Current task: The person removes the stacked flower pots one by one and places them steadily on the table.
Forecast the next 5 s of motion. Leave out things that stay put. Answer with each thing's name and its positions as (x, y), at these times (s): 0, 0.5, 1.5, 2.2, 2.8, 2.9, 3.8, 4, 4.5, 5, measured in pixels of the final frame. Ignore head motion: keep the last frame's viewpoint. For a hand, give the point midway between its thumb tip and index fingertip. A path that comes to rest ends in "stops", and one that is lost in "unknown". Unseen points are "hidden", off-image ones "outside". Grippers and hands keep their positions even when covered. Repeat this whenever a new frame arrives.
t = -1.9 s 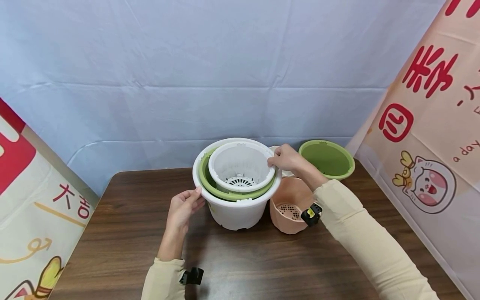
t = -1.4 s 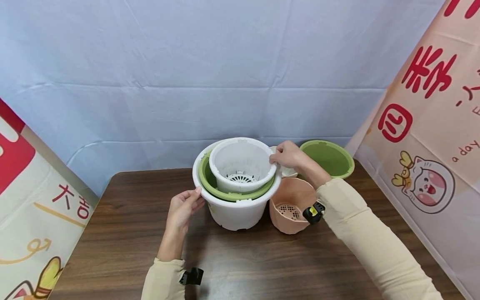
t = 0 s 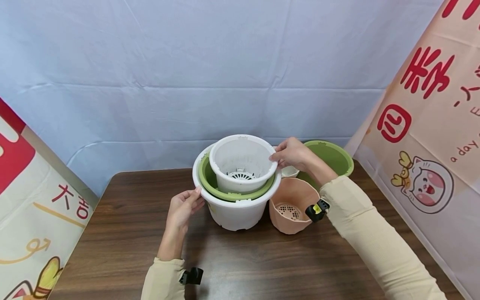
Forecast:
medium white plastic flower pot: (243, 164) (244, 163) (247, 159) (251, 153) (261, 142) (262, 141) (303, 137) (316, 139) (339, 148) (353, 163)
right hand: (276, 160) (277, 157) (281, 153) (287, 145) (300, 137) (303, 136) (344, 134) (357, 137) (384, 147) (398, 162)

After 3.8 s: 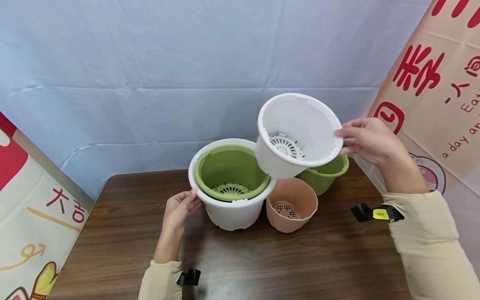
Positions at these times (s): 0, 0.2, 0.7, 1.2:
medium white plastic flower pot: (298, 136) (310, 138) (333, 146) (347, 161)
right hand: (338, 132) (350, 134) (377, 144) (391, 158)

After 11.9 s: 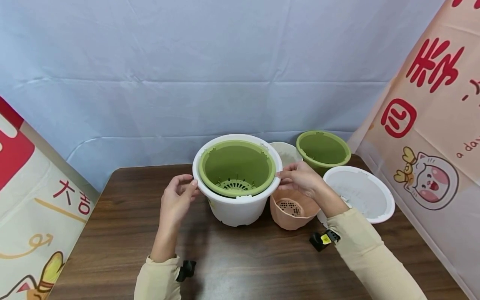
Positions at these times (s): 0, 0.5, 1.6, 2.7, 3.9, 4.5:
left hand: (200, 178) (203, 171) (209, 169) (215, 174) stops

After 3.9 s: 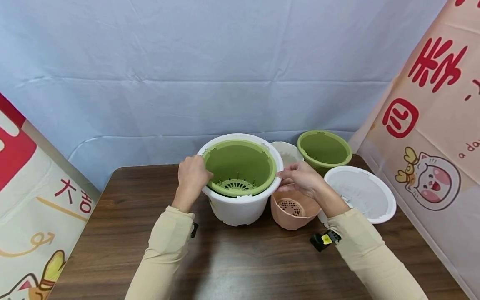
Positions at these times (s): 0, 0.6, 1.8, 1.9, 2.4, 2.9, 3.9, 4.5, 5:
left hand: (213, 172) (215, 172) (214, 170) (213, 170) (212, 170) (207, 171) stops

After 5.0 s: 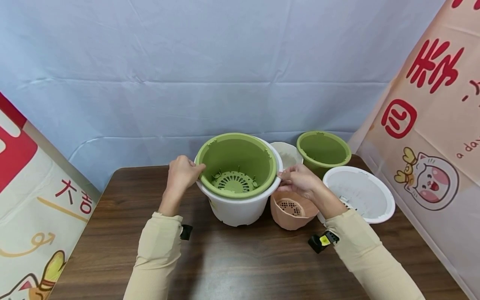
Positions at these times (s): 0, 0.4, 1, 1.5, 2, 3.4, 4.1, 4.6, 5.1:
large green plastic flower pot: (236, 166) (236, 166) (237, 164) (237, 162) (234, 159) (224, 140) (208, 128) (186, 123) (160, 123)
left hand: (205, 171) (202, 170) (203, 167) (208, 165) (205, 161) (188, 145) (170, 138) (150, 137) (126, 140)

